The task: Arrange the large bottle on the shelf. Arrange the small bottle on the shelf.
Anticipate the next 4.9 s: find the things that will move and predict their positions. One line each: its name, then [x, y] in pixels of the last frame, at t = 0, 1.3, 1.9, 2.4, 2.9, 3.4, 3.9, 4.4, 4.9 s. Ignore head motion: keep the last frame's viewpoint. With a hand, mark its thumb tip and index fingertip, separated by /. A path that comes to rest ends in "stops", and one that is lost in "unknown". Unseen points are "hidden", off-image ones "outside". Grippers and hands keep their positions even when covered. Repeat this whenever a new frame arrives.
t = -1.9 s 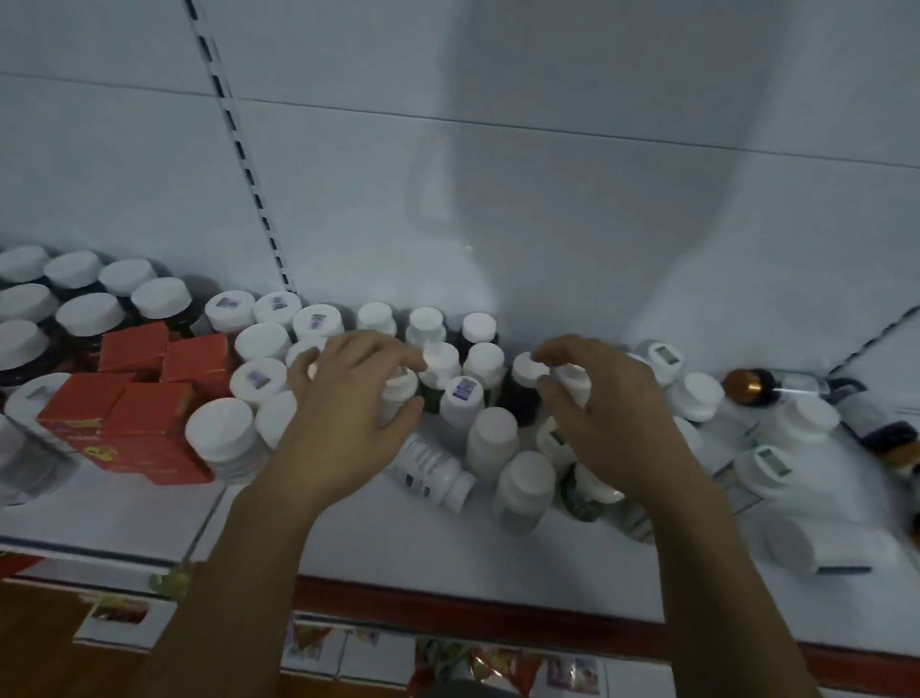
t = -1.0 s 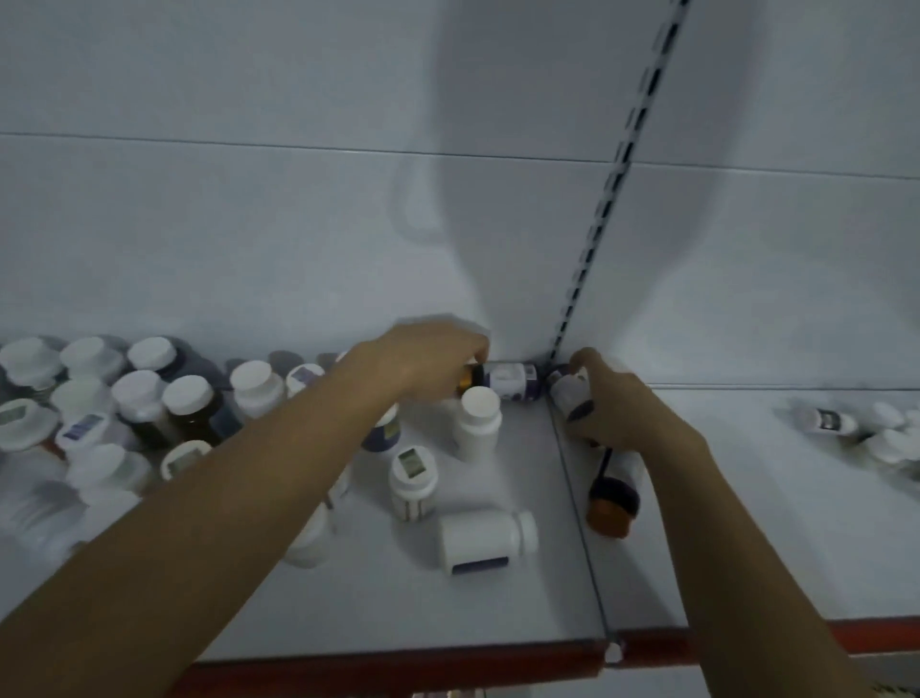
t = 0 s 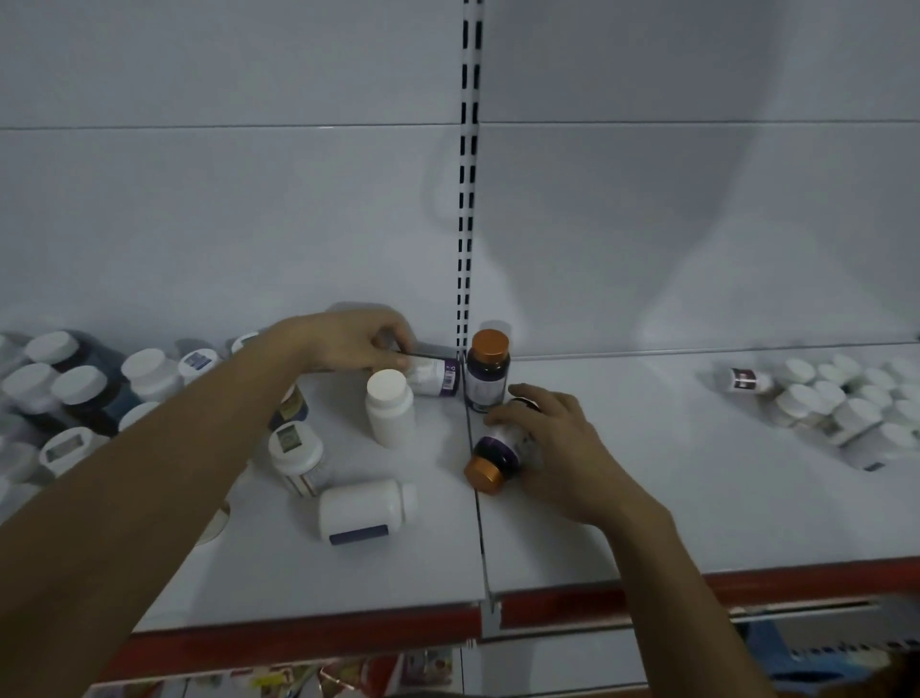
dark bottle with orange cap: [428, 376] [390, 360] [390, 360] [390, 360] [390, 360] [390, 360] hidden hidden hidden
dark bottle with orange cap: [499, 455] [516, 400] [516, 400] [516, 400] [516, 400] [516, 400] hidden hidden hidden
large white bottle with dark blue label: [365, 511] [432, 453] [436, 439] [436, 439] [436, 439] [436, 439] hidden hidden hidden
small white bottle: [792, 404] [792, 404] [792, 404] [798, 404] [749, 410] outside hidden hidden hidden
small white bottle: [851, 420] [851, 420] [851, 420] [830, 433] [814, 434] [544, 455] [106, 569] outside outside
left hand: [407, 365]/[410, 352] [456, 474]/[436, 424] [468, 526]/[449, 488] [838, 425]/[827, 393] [821, 420]/[799, 413] outside unknown
right hand: [514, 470]/[487, 411] [515, 462]/[551, 384] [751, 519]/[742, 480] [905, 447]/outside [887, 447]/[891, 428] [599, 507]/[588, 479] outside outside outside

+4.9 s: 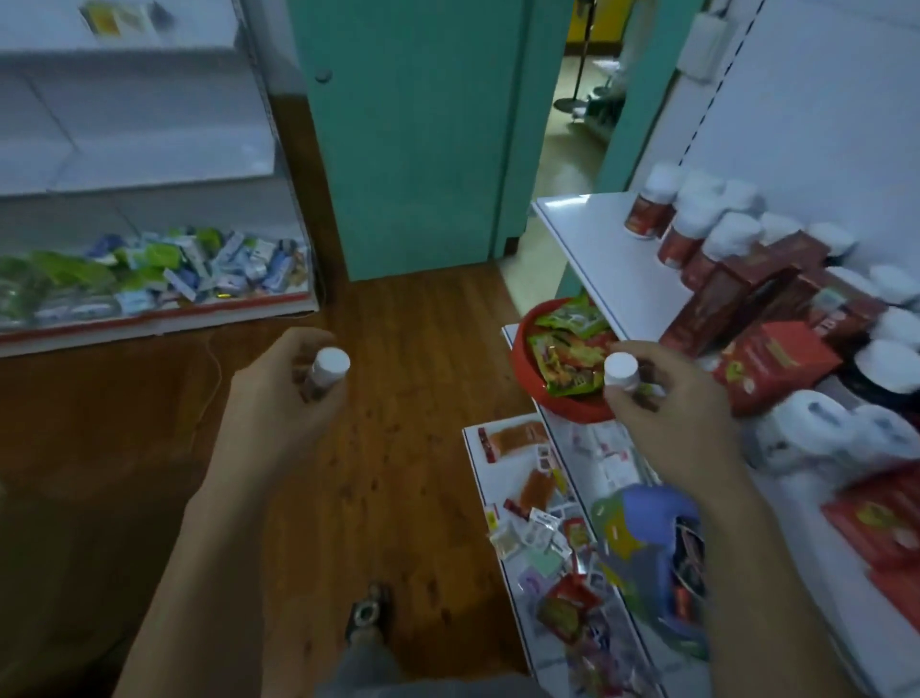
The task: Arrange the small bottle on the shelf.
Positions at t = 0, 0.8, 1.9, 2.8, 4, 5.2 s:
small white bottle: [328, 368] [483, 133] [680, 173] [682, 169] [669, 122] hidden
small white bottle: [621, 373] [591, 169] [708, 185] [692, 177] [681, 127] hidden
left hand: [350, 384]/[339, 340] [489, 149]/[493, 131] [681, 192]/[688, 182] [671, 205]/[665, 189] [653, 175]/[696, 185] unknown
right hand: [608, 386]/[609, 352] [583, 185]/[588, 169] [700, 209]/[714, 204] [683, 204]/[696, 202] [762, 275]/[817, 277] unknown

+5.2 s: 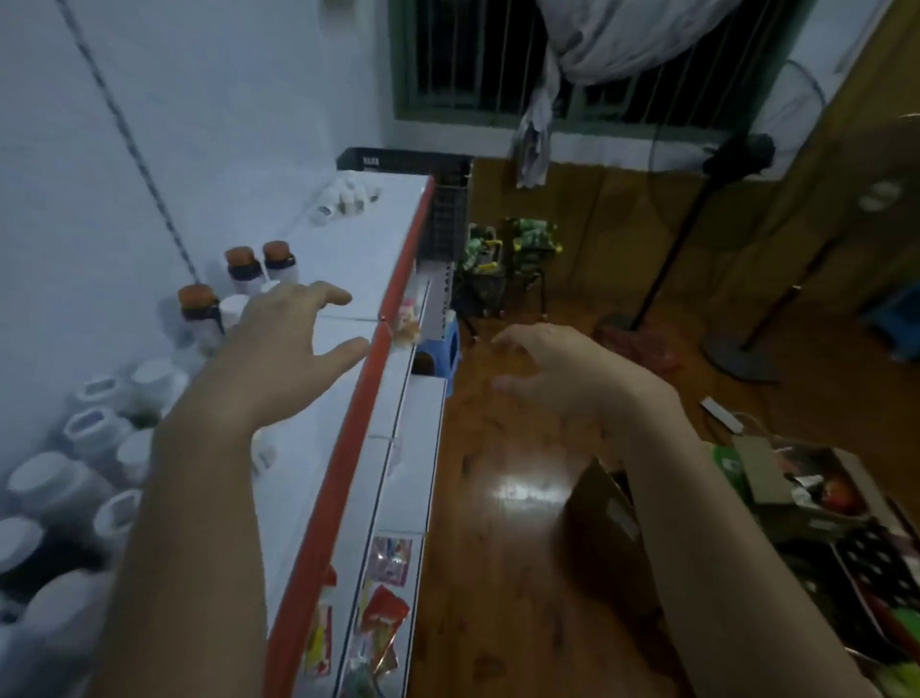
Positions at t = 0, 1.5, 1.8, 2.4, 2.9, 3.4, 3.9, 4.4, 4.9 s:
small white bottle with dark red label: hidden [333, 204] [331, 220] [359, 214] [514, 420] outside hidden hidden hidden
small white bottle with yellow label: hidden hidden [385, 183] [362, 172] [359, 315] outside hidden hidden hidden
left hand: [371, 340]/[352, 296] [346, 221]/[315, 179] [339, 223]/[325, 217] [364, 222]/[353, 204] [513, 425]/[495, 405] outside unknown
right hand: [492, 376]/[493, 337] [389, 179]/[381, 165] [381, 183]/[379, 174] [370, 170]/[365, 155] [385, 307]/[368, 294] outside unknown

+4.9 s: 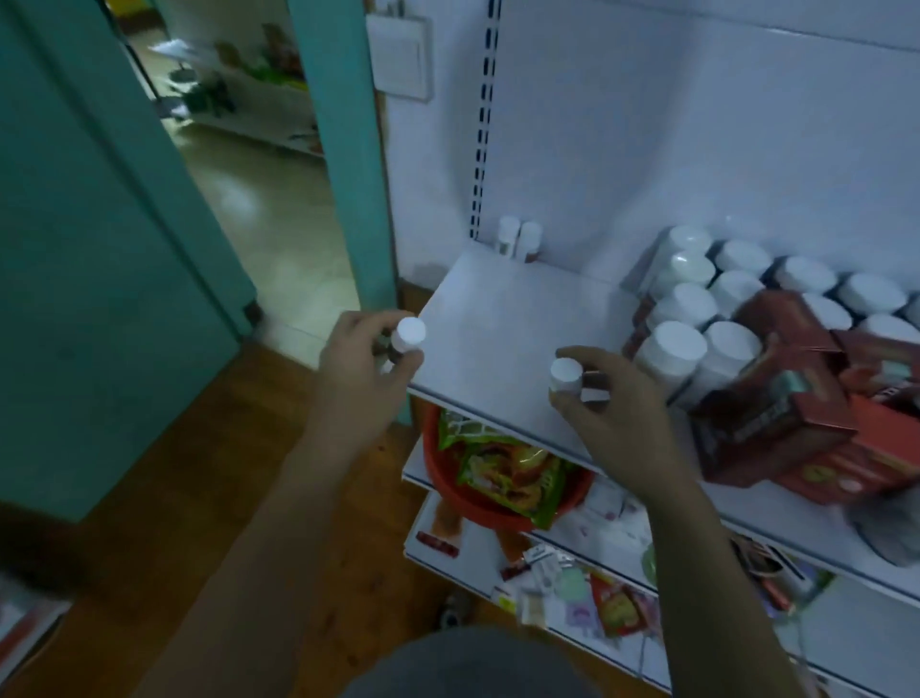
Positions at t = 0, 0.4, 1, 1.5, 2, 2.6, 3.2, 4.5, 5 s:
small white bottle with dark red label: [405, 337] [384, 278] [496, 241] [531, 239] [570, 255] [567, 252] [572, 253] hidden hidden
small white bottle with yellow label: [565, 377] [556, 302] [558, 261] [549, 249] [549, 249] [549, 249] [549, 249] hidden hidden
left hand: [414, 356]/[408, 324] [391, 292]/[391, 267] [500, 253]/[504, 232] [524, 245]/[530, 226] [503, 248]/[489, 226] [518, 253]/[485, 231] [463, 297]/[466, 272] outside outside
right hand: [556, 389]/[561, 355] [550, 307]/[555, 276] [551, 260]/[563, 241] [522, 259]/[542, 242] [554, 269]/[574, 256] [539, 262]/[572, 259] [553, 293]/[578, 279] unknown

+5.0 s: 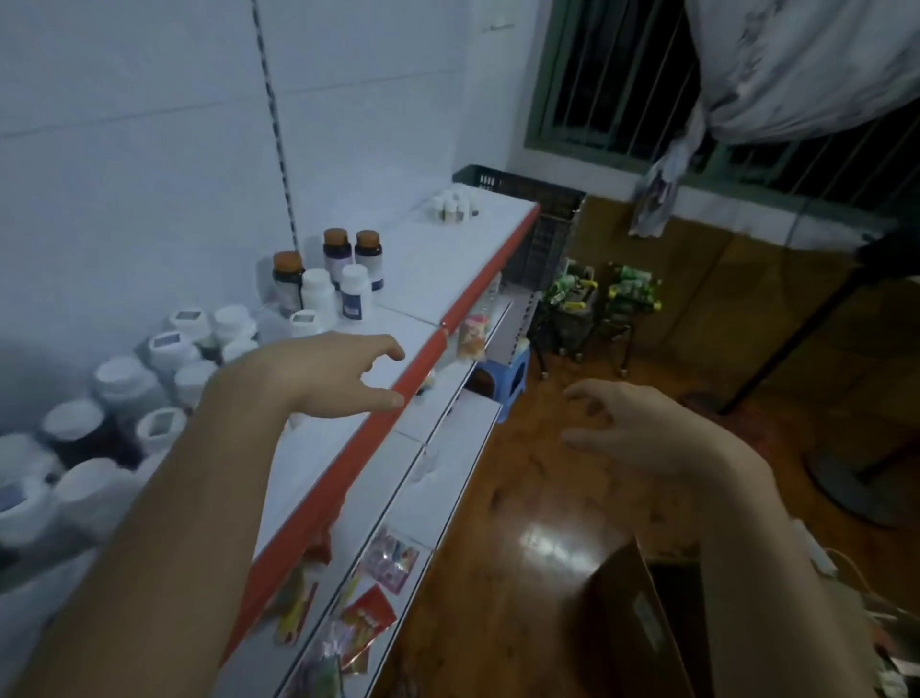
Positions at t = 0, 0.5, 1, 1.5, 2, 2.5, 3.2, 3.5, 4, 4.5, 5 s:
small white bottle: hidden hidden [427, 212] [427, 212] [423, 222] [427, 212] [486, 355] [539, 516] outside hidden hidden
small white bottle with dark red label: hidden hidden [479, 201] [479, 201] [476, 196] [481, 171] [447, 266] [459, 409] outside hidden hidden
left hand: [408, 396]/[408, 351] [519, 279]/[513, 265] [545, 234]/[536, 226] [475, 194]/[467, 194] [442, 215]/[434, 207] [444, 200]/[433, 208] [491, 347]/[477, 353] [529, 501]/[531, 521] outside unknown
right hand: [560, 431]/[560, 389] [578, 307]/[583, 295] [594, 242]/[591, 237] [532, 207]/[525, 203] [474, 198]/[466, 192] [481, 172]/[474, 168] [452, 274]/[435, 265] [467, 414]/[450, 415] outside unknown

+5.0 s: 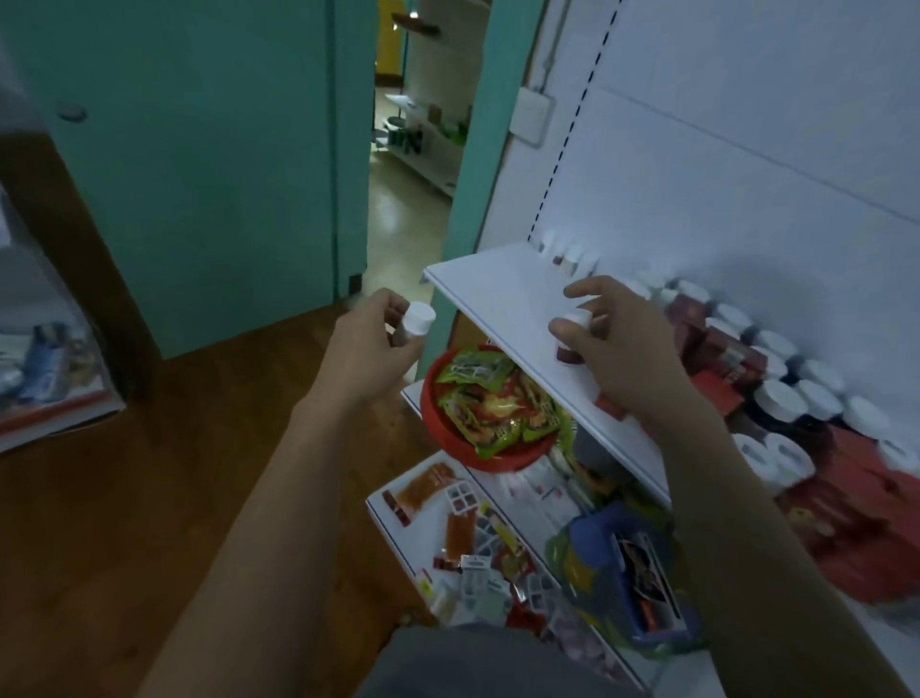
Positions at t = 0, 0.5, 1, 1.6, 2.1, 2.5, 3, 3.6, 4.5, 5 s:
small white bottle: [415, 322] [461, 228] [539, 205] [536, 238] [537, 241] [535, 233] hidden hidden hidden hidden
small white bottle with dark red label: [574, 334] [588, 246] [614, 231] [597, 270] [596, 271] [596, 271] hidden hidden hidden hidden
left hand: [426, 337]/[414, 316] [462, 240]/[456, 229] [537, 217]/[544, 202] [537, 251]/[537, 238] [537, 260]/[542, 238] [508, 258]/[514, 248] [739, 393]/[774, 366] outside unknown
right hand: [557, 322]/[567, 300] [574, 234]/[585, 223] [611, 224]/[618, 215] [596, 270]/[612, 265] [585, 259]/[616, 247] [597, 235]/[624, 227] [893, 626]/outside unknown

